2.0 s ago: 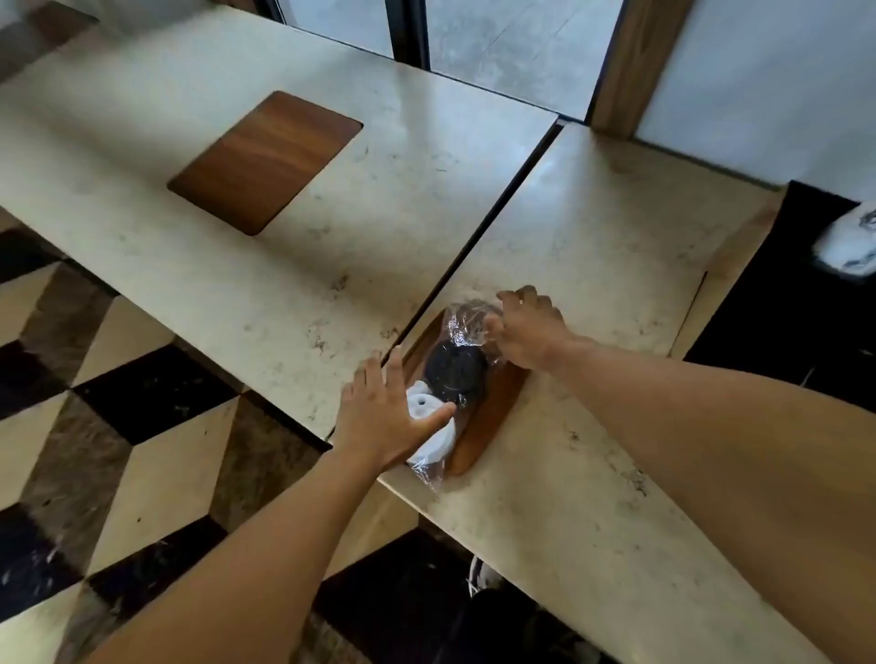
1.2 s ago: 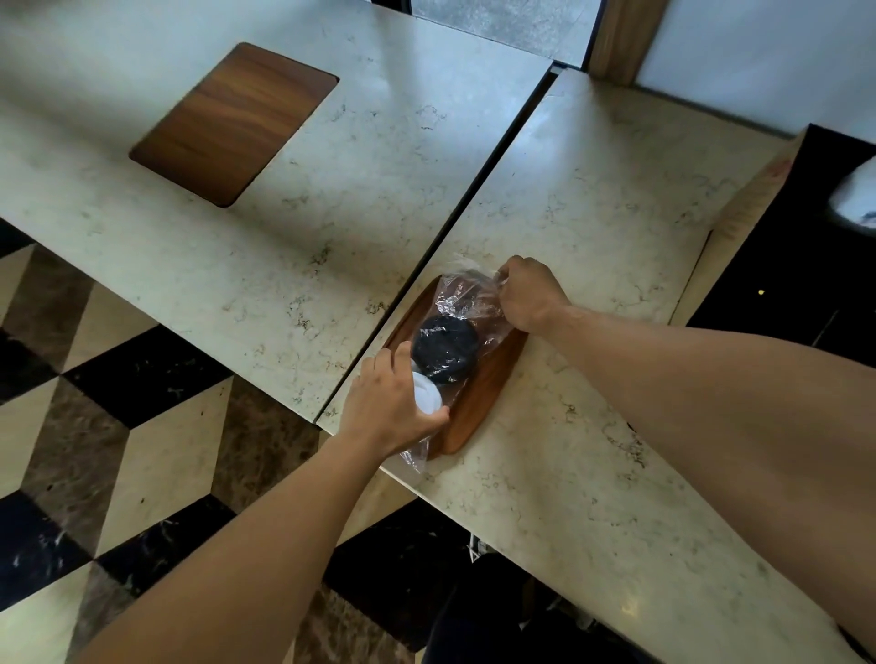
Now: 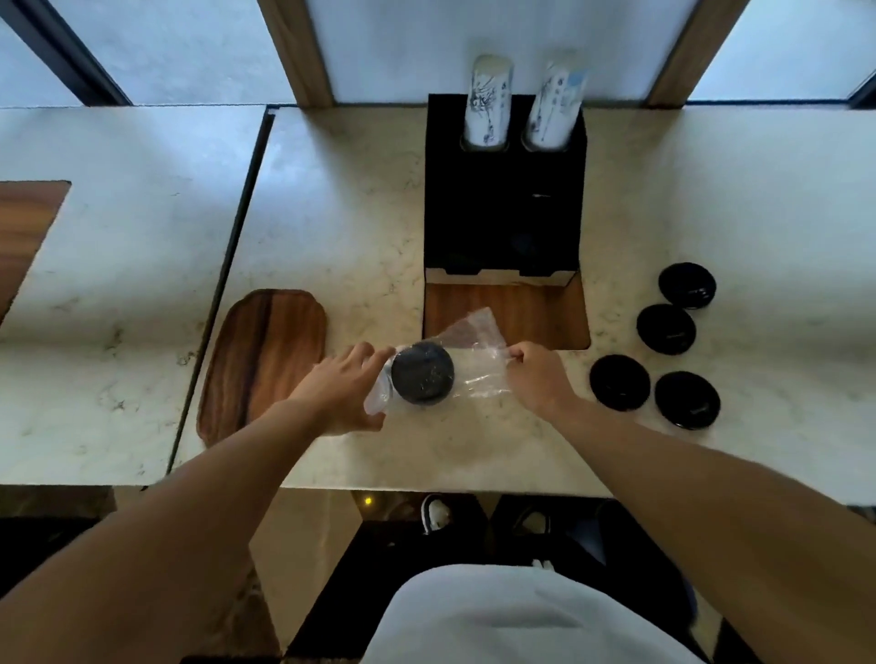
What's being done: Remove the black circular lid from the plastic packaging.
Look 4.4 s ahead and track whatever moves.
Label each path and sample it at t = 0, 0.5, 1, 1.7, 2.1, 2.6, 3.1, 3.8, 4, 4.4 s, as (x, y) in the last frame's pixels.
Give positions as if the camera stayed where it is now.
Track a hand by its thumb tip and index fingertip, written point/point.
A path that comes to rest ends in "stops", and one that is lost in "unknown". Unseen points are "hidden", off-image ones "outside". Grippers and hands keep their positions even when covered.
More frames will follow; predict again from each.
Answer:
clear plastic bag: (438, 370) (454, 389) (457, 384) (474, 393) (479, 395) (481, 394) (479, 393) (462, 390) (458, 389) (453, 388)
black circular lid: (422, 372) (432, 386) stops
white circular lid: (376, 393) (386, 400) (380, 394) (370, 385) (370, 385) (370, 385) (370, 385) (370, 385) (354, 384) (351, 386)
left hand: (386, 425)/(391, 347) (390, 429)/(409, 356) (436, 398)/(425, 333) (491, 413)/(470, 350) (489, 415)/(469, 354) (492, 414)/(471, 353) (488, 413)/(469, 344) (446, 431)/(428, 351) (438, 427)/(417, 353) (439, 423)/(413, 358)
right hand: (515, 358)/(504, 355) (524, 396)/(519, 409) (522, 386)/(523, 381) (496, 374)/(504, 376) (516, 370)/(520, 377) (544, 369)/(544, 377) (527, 363)/(521, 368) (504, 362)/(503, 373) (506, 355)/(503, 366) (497, 390)/(483, 380)

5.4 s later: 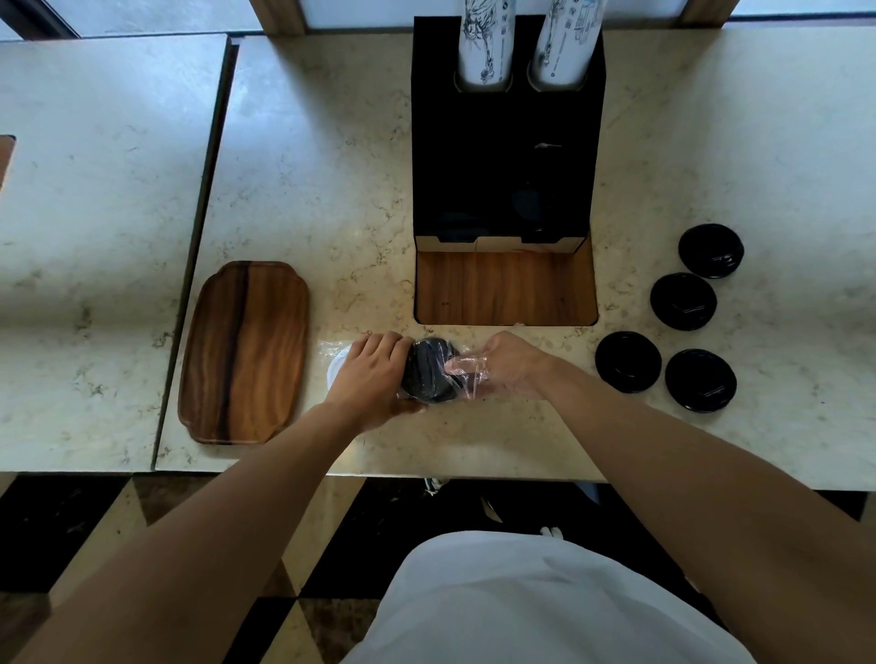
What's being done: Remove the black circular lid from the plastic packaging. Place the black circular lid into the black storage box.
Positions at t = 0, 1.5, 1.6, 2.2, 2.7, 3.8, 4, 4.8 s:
clear plastic bag: (435, 372) (450, 359) (451, 356) (456, 339) (456, 308) (451, 301) stops
black circular lid: (431, 370) (553, 333) (555, 330) (561, 267) (554, 188) (543, 182) (541, 185) (536, 191)
left hand: (428, 410)/(407, 341) (429, 388)/(411, 337) (429, 384)/(412, 336) (432, 372)/(414, 328) (433, 350)/(414, 308) (433, 334)/(412, 295) stops
right hand: (442, 371)/(456, 378) (573, 341)/(574, 327) (573, 340)/(574, 322) (567, 290)/(565, 291) (549, 208)/(548, 216) (536, 196)/(545, 208) stops

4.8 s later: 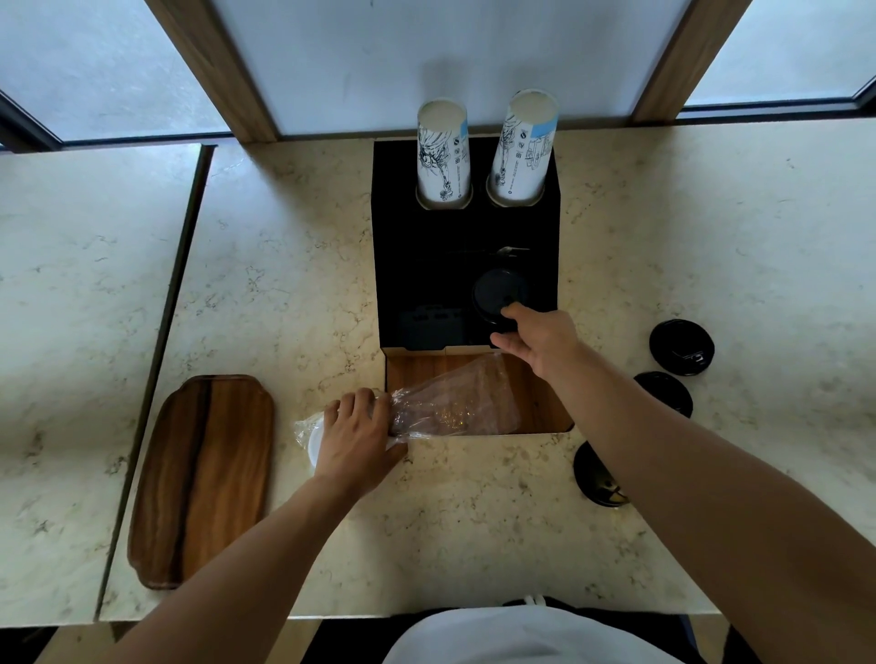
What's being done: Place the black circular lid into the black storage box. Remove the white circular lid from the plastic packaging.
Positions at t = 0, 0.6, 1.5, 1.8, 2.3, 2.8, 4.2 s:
left hand: (403, 447)/(383, 406) (404, 448)/(383, 407) (404, 448)/(384, 407) (405, 446)/(384, 406) (405, 449)/(384, 406) (403, 448)/(384, 407) (407, 458)/(366, 391)
right hand: (502, 310)/(514, 315) (501, 310)/(513, 318) (508, 308)/(532, 289) (493, 326)/(506, 291) (488, 330)/(511, 298) (494, 337)/(517, 307) (496, 392)/(484, 393)

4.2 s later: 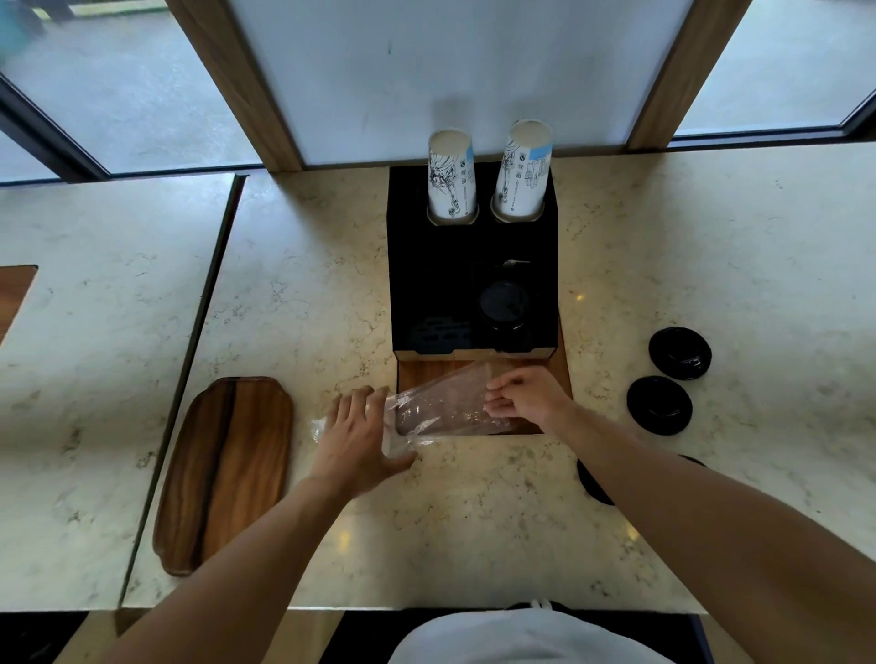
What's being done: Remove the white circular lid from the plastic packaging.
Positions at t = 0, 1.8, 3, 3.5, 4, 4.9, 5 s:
clear plastic bag: (427, 408) (438, 474) (455, 481) (458, 483) (431, 487) (418, 485) (414, 483)
white circular lid: hidden (398, 488) (435, 482) (442, 484) (469, 481) (446, 480) (449, 474)
left hand: (417, 452)/(379, 390) (390, 528)/(371, 463) (413, 537)/(363, 466) (414, 535)/(364, 465) (408, 525)/(361, 457) (428, 517)/(406, 459) (428, 517)/(404, 460)
right hand: (502, 392)/(491, 394) (417, 485)/(423, 491) (516, 449)/(517, 447) (500, 473)/(480, 471) (497, 474)/(485, 463) (460, 464)/(473, 455) (463, 464)/(478, 457)

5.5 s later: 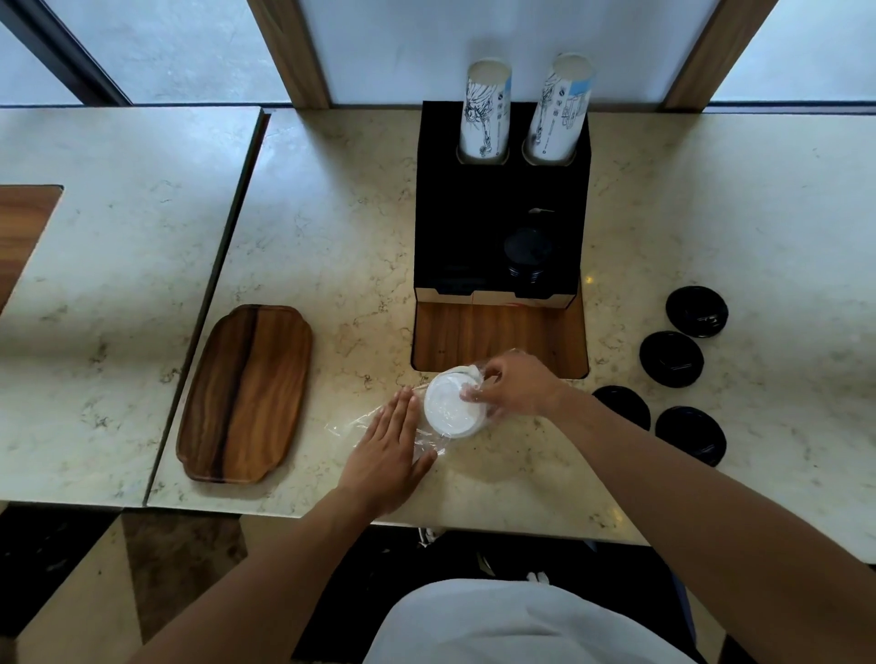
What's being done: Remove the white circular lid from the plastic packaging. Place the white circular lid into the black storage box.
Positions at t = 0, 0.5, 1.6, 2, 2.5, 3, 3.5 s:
clear plastic bag: (419, 418) (414, 424) (365, 424) (359, 425) (376, 407) (334, 409) (345, 399)
white circular lid: (454, 403) (455, 407) (467, 405) (463, 411) (472, 349) (462, 348) (461, 324)
left hand: (435, 446)/(413, 395) (430, 447)/(412, 396) (400, 456)/(403, 422) (399, 447)/(413, 417) (399, 443)/(386, 405) (364, 413)/(335, 397) (429, 332)/(430, 341)
right hand: (460, 393)/(477, 392) (467, 398)/(478, 385) (481, 392)/(492, 399) (474, 388)/(483, 393) (492, 340)/(499, 352) (482, 340)/(487, 348) (484, 319)/(485, 327)

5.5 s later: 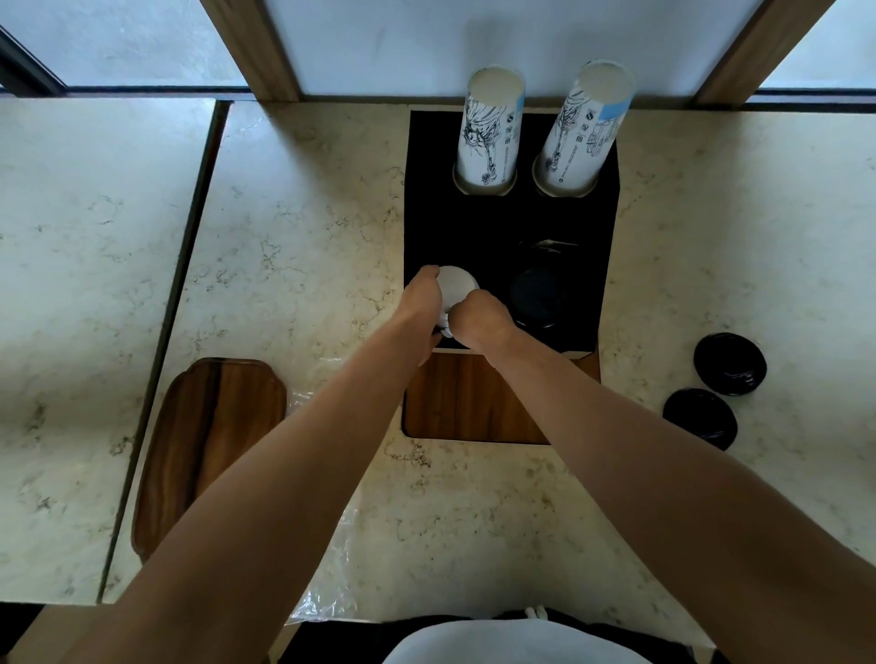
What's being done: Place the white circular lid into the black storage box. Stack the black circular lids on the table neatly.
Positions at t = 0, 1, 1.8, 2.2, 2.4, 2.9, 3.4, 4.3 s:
black circular lid: (657, 504) (657, 504) (657, 504) (657, 504) (657, 504) (659, 504) (630, 518) (623, 521)
black circular lid: (721, 513) (721, 513) (721, 513) (721, 513) (721, 513) (721, 513) (721, 513) (684, 509)
left hand: (437, 273)/(445, 285) (419, 306)/(431, 307) (506, 433)/(484, 405) (597, 447)/(566, 428) (611, 446)/(586, 440) (587, 462)/(580, 470) (594, 494)/(596, 490) (593, 494)/(590, 492)
right hand: (461, 312)/(462, 314) (471, 335)/(483, 317) (563, 453)/(585, 420) (650, 513)/(676, 469) (633, 529)/(665, 464) (635, 527)/(654, 453) (609, 551)/(641, 462) (675, 549)/(721, 475)

